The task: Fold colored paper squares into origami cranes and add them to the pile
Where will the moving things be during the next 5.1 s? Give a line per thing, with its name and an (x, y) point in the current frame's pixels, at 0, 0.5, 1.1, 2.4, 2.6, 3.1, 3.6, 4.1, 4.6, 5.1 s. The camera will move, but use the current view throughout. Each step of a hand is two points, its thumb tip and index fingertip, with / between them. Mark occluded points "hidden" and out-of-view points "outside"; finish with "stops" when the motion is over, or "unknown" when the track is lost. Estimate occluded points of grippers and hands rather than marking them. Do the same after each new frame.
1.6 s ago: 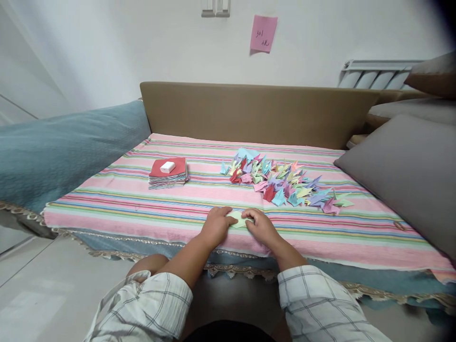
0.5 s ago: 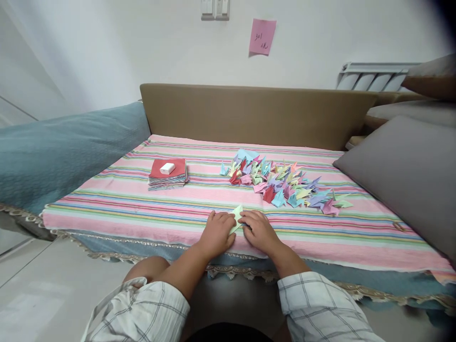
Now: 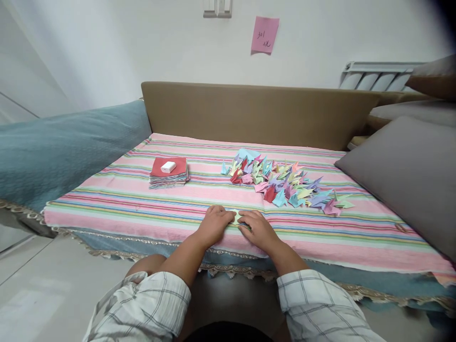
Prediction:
left hand: (228, 222)/(238, 217) (235, 226)/(234, 222) (233, 221)/(230, 223) (232, 223)/(235, 224) (230, 224)/(235, 224) (229, 223)/(236, 223) (215, 218)/(222, 218) (232, 224)/(235, 223) (233, 219)/(236, 218) (226, 212)/(226, 202)
right hand: (241, 227)/(237, 224) (238, 225)/(237, 225) (239, 221)/(238, 225) (239, 221)/(233, 216) (244, 220)/(233, 216) (238, 221)/(236, 216) (239, 221)/(233, 217) (238, 223)/(237, 222) (238, 222)/(235, 219) (241, 217)/(239, 219)

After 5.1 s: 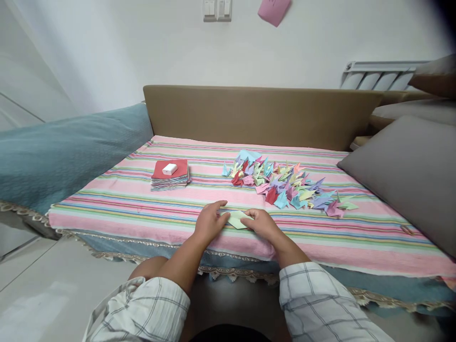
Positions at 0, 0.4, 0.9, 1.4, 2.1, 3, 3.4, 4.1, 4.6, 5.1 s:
left hand: (228, 214)/(227, 203) (234, 238)/(241, 222) (235, 238)/(242, 222) (236, 225)/(236, 224) (235, 219)/(232, 221) (232, 219)/(238, 219) (229, 223)/(233, 221) (237, 241)/(245, 225) (248, 240)/(244, 219) (252, 238)/(245, 222)

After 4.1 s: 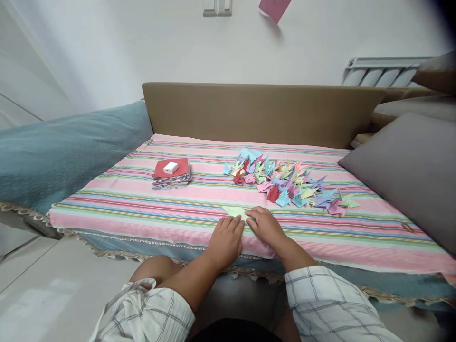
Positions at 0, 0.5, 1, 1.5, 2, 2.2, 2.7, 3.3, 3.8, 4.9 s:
left hand: (239, 239)/(246, 223) (249, 238)/(246, 217) (254, 237)/(246, 220) (236, 226)/(242, 216) (231, 220)/(240, 215) (235, 224)/(240, 217) (237, 222)/(237, 222) (236, 219)/(233, 221) stops

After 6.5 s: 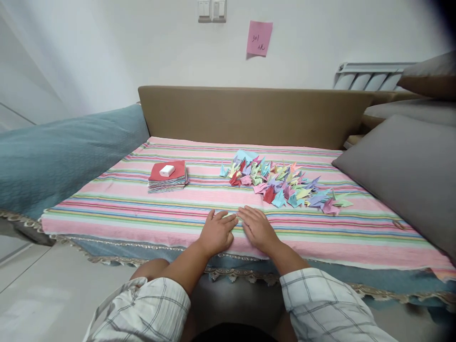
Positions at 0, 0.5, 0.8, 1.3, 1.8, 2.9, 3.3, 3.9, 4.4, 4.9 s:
left hand: (229, 233)/(242, 221) (229, 232)/(238, 220) (226, 229)/(229, 222) (230, 230)/(239, 215) (238, 223)/(237, 222) (245, 218)/(241, 219) (242, 216)/(236, 219) (247, 220)/(245, 217) (244, 219)/(245, 221) (242, 217)/(243, 221)
right hand: (245, 224)/(236, 213) (234, 239)/(232, 217) unknown

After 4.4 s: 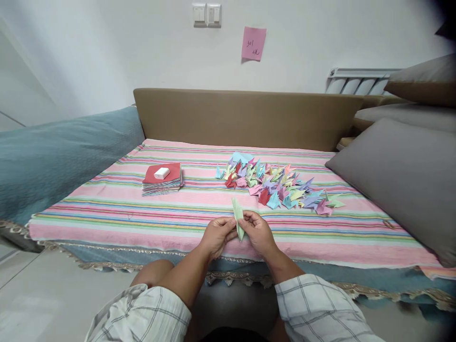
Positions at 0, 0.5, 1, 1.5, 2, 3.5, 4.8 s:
light green origami paper: (239, 219) (238, 219) (236, 221) (235, 223) (239, 221) (235, 234) (232, 236)
left hand: (238, 221)/(239, 223) (237, 220)/(238, 224) (235, 218)/(236, 224) (234, 220)/(233, 223) (237, 220)/(236, 222) (237, 222)/(233, 225) (226, 210)/(222, 223)
right hand: (239, 220)/(239, 215) (237, 224)/(238, 220) (239, 223)/(238, 220) (238, 223)/(238, 223) (242, 220)/(242, 220) (233, 228)/(238, 231) (229, 232)/(233, 236)

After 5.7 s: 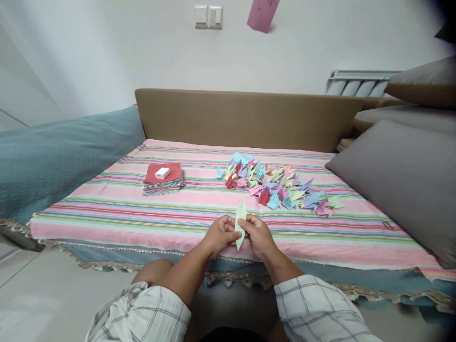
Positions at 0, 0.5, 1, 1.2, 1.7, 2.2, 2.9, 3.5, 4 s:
light green origami paper: (241, 225) (233, 231) (241, 226) (241, 227) (238, 234) (240, 234) (243, 242) (241, 240) (239, 236)
left hand: (245, 234)/(236, 227) (234, 220)/(230, 226) (239, 228)/(238, 232) (240, 229)/(240, 232) (242, 231)/(239, 233) (242, 229)/(238, 235) (241, 227)/(241, 232) (244, 232)/(240, 229) (239, 230)/(238, 233)
right hand: (238, 221)/(240, 222) (232, 229)/(234, 226) (239, 227)/(242, 226) (240, 228)/(242, 228) (240, 224)/(240, 228) (241, 225)/(244, 224) (242, 223)/(244, 222) (239, 221)/(241, 224) (242, 224)/(245, 224)

